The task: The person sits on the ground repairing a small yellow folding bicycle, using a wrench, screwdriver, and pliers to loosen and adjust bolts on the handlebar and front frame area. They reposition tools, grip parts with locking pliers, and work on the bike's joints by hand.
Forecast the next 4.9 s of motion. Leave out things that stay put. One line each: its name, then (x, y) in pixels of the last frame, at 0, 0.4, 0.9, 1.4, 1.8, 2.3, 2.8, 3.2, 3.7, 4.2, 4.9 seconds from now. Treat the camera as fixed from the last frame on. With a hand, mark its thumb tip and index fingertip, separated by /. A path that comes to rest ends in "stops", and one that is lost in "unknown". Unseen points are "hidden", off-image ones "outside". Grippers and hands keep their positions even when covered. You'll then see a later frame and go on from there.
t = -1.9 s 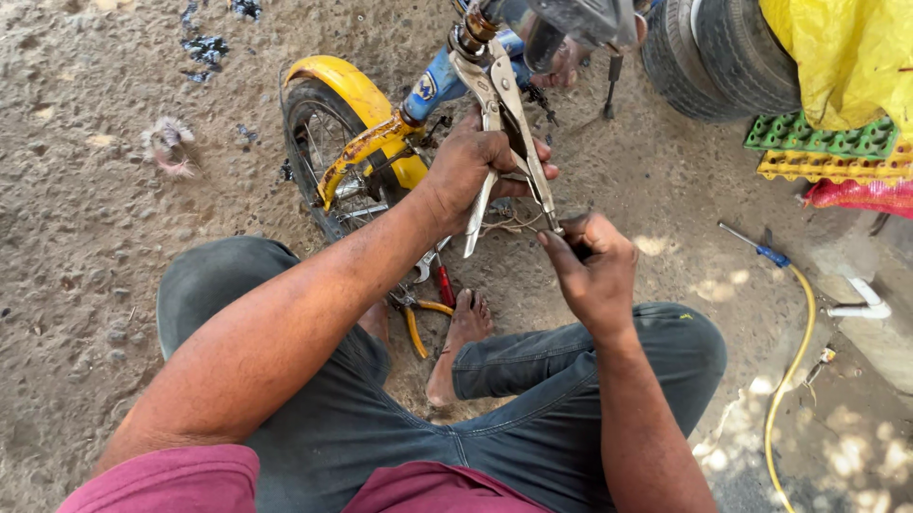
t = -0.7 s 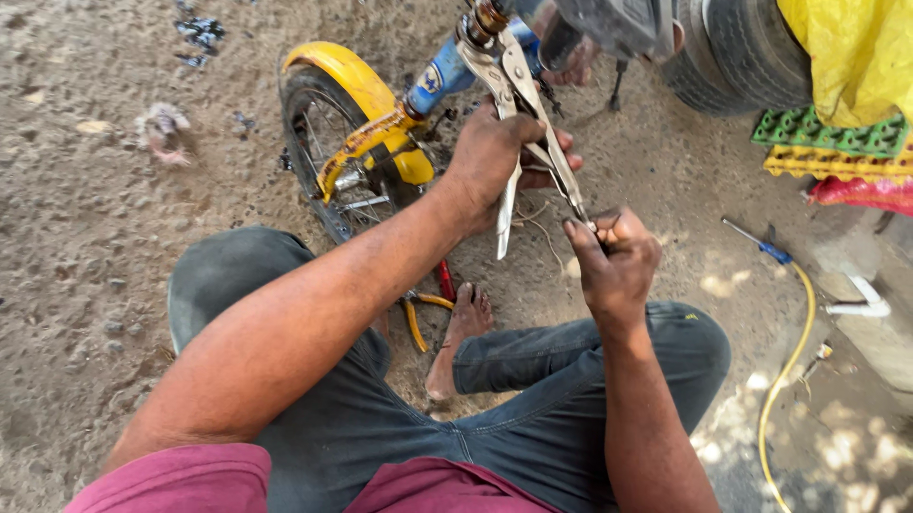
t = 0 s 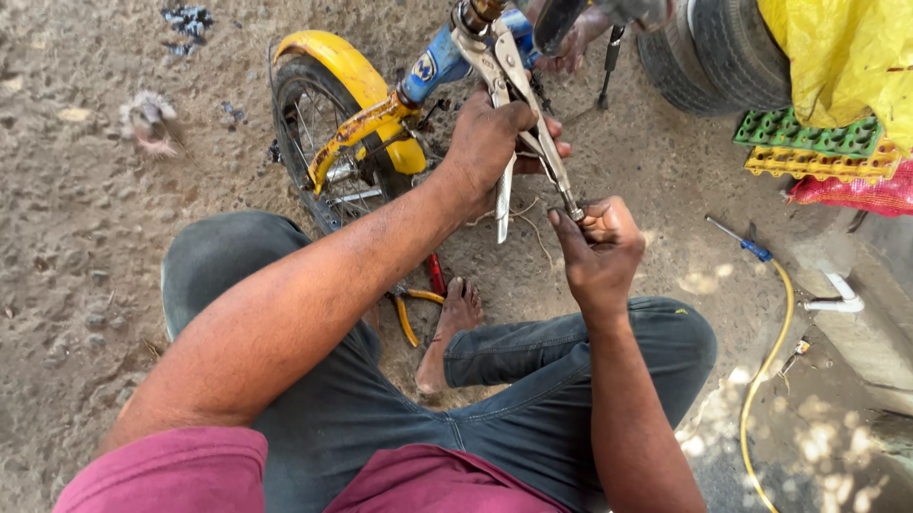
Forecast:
left hand: (529, 116)/(535, 103) (523, 121)/(522, 90) (523, 120)/(525, 90) (525, 118)/(524, 89) (523, 118)/(522, 85) (522, 118)/(521, 83) (536, 116)/(521, 87) (538, 118)/(520, 95) (540, 110)/(529, 90) (552, 95)/(531, 85) (554, 90)/(524, 85)
right hand: (560, 212)/(573, 221) (570, 208)/(553, 217) (552, 214)/(559, 230) (558, 219)/(549, 230) (558, 218)/(543, 225) (544, 222)/(556, 234) (538, 228)/(550, 240) (548, 215)/(541, 198) (554, 220)/(559, 235) (562, 222)/(547, 238) (560, 211)/(557, 211)

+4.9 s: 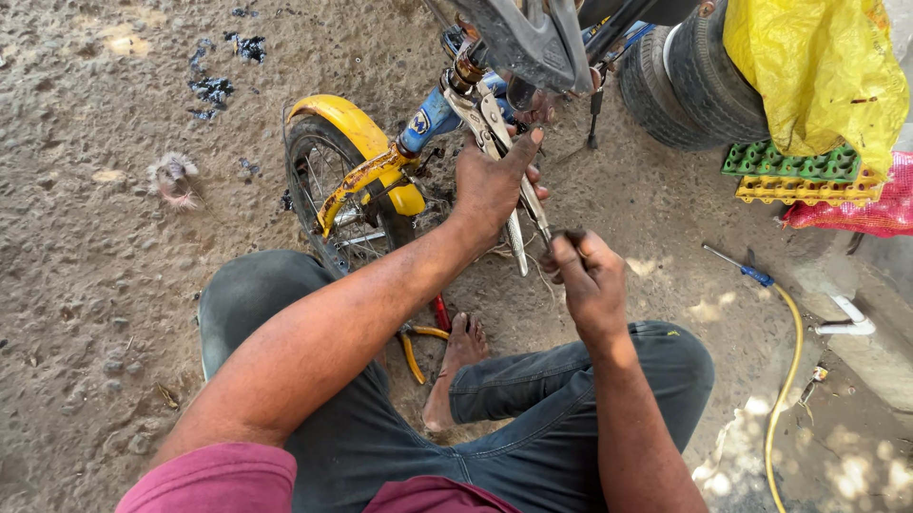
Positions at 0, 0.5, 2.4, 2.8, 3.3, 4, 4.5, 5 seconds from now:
silver locking pliers: (499, 151) (500, 151) (479, 110) (491, 118) (516, 107) (509, 79) (508, 71) (468, 34)
small yellow and blue bicycle: (429, 118) (429, 118) hidden (430, 129) (459, 155) (439, 132) (419, 111) (424, 120)
right hand: (553, 243)/(551, 244) (515, 248)/(535, 223) (494, 183)/(519, 161) (524, 148)/(543, 125) (548, 149)/(567, 118) (538, 130)/(551, 79) (527, 112)/(542, 82) (526, 110)/(541, 82)

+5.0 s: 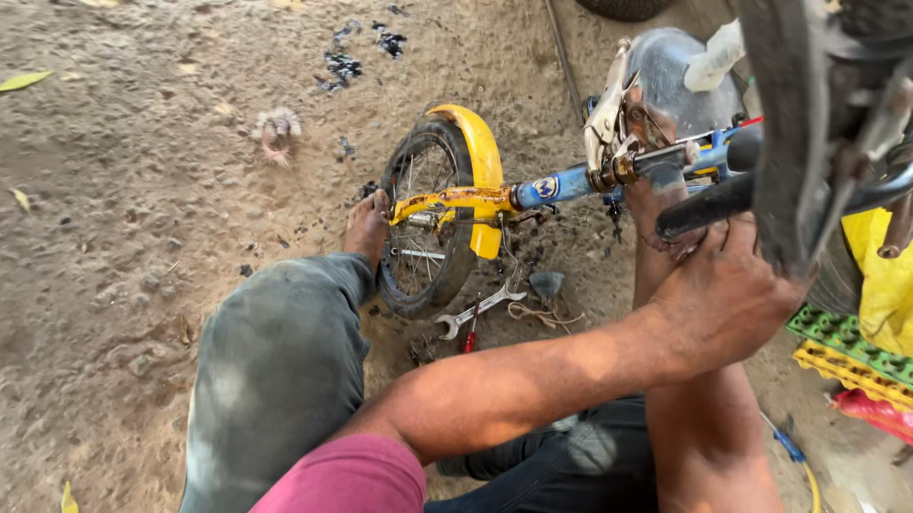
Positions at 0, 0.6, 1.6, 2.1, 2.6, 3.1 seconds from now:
silver locking pliers: (609, 114) (577, 99) (451, 83) (550, 214) (613, 191) (650, 182)
small yellow and blue bicycle: (556, 187) (534, 200) (515, 189) (546, 182) (549, 142) (566, 150)
left hand: (766, 286)/(813, 226) (526, 112)/(527, 119) outside (509, 293)/(513, 278) (669, 375)/(678, 366) (593, 185)/(583, 143)
right hand: (635, 202)/(661, 183) (589, 121)/(608, 109) (583, 108)/(594, 107) (614, 94)/(603, 100) (676, 209)/(645, 213) (633, 274)/(645, 224)

